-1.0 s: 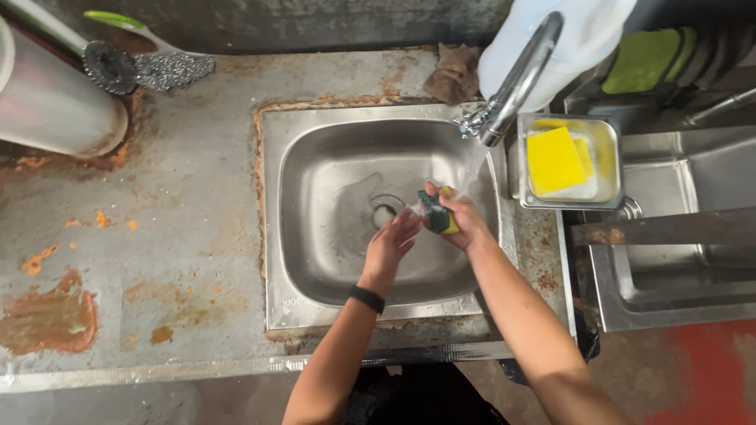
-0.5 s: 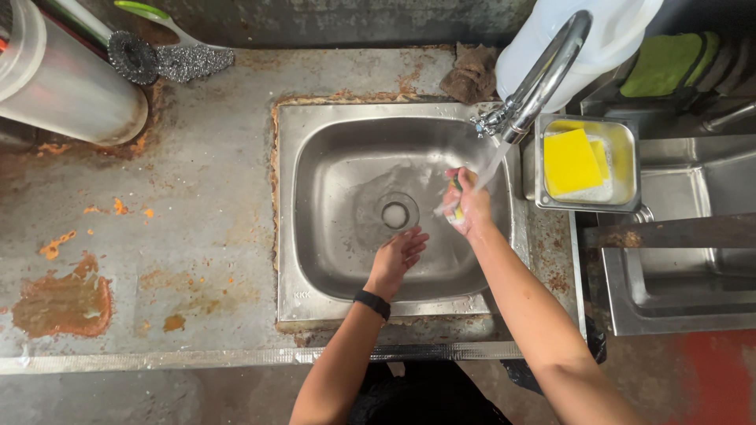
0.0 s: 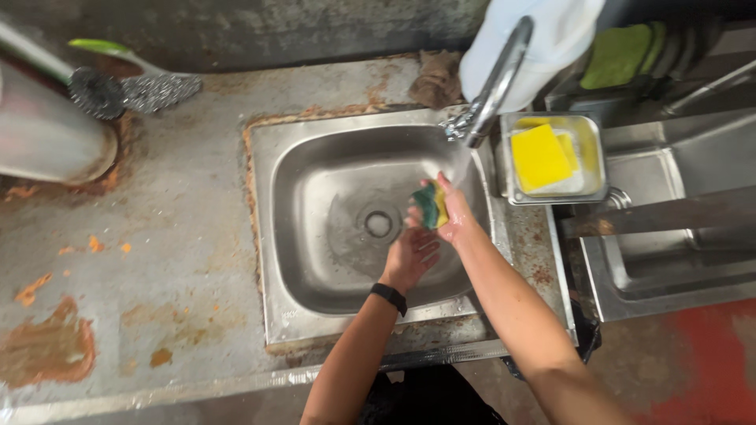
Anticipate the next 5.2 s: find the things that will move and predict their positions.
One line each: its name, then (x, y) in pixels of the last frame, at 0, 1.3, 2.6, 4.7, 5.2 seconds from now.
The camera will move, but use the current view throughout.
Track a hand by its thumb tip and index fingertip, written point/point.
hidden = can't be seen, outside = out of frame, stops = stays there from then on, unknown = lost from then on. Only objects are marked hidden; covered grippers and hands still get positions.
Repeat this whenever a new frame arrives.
yellow and green sponge: (431, 205) (522, 173) (533, 158) stops
chrome faucet handle: (456, 126) (456, 126) (454, 112) (448, 142) (448, 142)
left hand: (414, 228)/(428, 229) (454, 183)/(463, 178) (459, 191)/(463, 175) (379, 312)/(316, 264) (276, 368)/(276, 271)
right hand: (439, 175)/(433, 190) (511, 174)/(527, 161) (449, 126)/(442, 122) (405, 229)/(388, 211) (468, 232)/(382, 223)

